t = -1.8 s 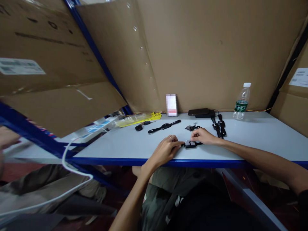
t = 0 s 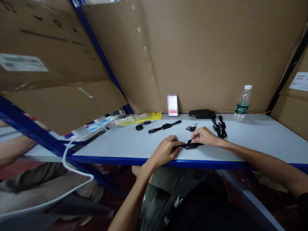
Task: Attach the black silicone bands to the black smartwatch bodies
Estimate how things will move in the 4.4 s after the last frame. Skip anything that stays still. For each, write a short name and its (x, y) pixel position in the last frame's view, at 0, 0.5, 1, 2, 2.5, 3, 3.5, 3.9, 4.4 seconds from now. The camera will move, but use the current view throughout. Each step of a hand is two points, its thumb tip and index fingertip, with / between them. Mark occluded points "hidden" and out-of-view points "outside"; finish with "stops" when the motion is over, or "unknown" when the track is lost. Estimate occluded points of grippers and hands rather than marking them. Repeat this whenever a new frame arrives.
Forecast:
right hand: (192, 141)/(190, 142) (202, 129)/(192, 123) (205, 131)/(201, 132) (189, 142)/(189, 142) (189, 140)/(190, 140) (189, 138)/(192, 141) (187, 140)/(187, 141) (190, 138)/(190, 140) (187, 138)/(185, 137)

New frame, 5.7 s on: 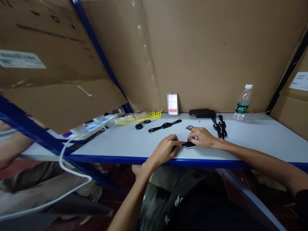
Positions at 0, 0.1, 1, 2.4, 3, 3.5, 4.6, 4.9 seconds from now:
right hand: (192, 139)/(187, 141) (190, 140)/(187, 141) (190, 137)/(192, 140) (188, 140)/(191, 145) (190, 133)/(190, 139) (189, 134)/(188, 140) (188, 138)/(188, 141) (189, 137)/(193, 142)

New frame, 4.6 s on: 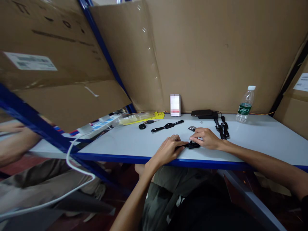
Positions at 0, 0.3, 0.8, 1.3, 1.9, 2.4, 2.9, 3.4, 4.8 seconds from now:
right hand: (190, 139)/(190, 142) (191, 138)/(195, 143) (192, 137)/(198, 142) (200, 146)/(193, 142) (199, 148)/(194, 143) (199, 147)/(194, 143) (199, 148)/(193, 142) (199, 148)/(193, 142) (190, 139)/(192, 140)

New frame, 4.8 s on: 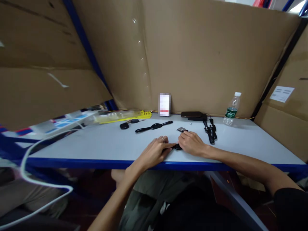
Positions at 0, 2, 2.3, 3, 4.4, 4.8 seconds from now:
black smartwatch with band: (178, 147) (203, 130) stops
black smartwatch with band: (156, 126) (155, 127) (165, 135) (181, 141) (180, 145) (180, 145)
small silver watch plate: (180, 130) hidden hidden (178, 132) (180, 142) (178, 142)
left hand: (170, 148)/(178, 144) (169, 144)/(171, 141) (158, 141)/(162, 136) (169, 145)/(175, 141) (169, 145)/(174, 143) (169, 144)/(174, 143)
right hand: (179, 141)/(180, 142) (166, 125)/(165, 126) (176, 136)/(176, 135) (182, 133)/(180, 133) (179, 140)/(178, 141) (179, 142)/(179, 143)

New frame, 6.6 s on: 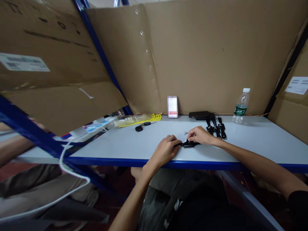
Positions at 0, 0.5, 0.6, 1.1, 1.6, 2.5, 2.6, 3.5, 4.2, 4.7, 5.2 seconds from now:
right hand: (189, 140)/(187, 141) (190, 134)/(183, 134) (192, 135)/(184, 137) (197, 135)/(193, 134) (196, 134)/(196, 136) (187, 140)/(187, 141) (187, 140)/(187, 141) (187, 140)/(186, 141) (189, 138)/(190, 140) (187, 140)/(186, 141) (187, 136)/(188, 139)

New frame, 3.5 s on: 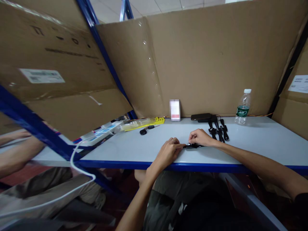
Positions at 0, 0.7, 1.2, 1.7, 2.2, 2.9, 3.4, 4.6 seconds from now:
right hand: (189, 143)/(189, 143) (192, 140)/(192, 143) (189, 142)/(189, 144) (189, 139)/(191, 142) (194, 138)/(190, 140) (189, 141)/(189, 142) stops

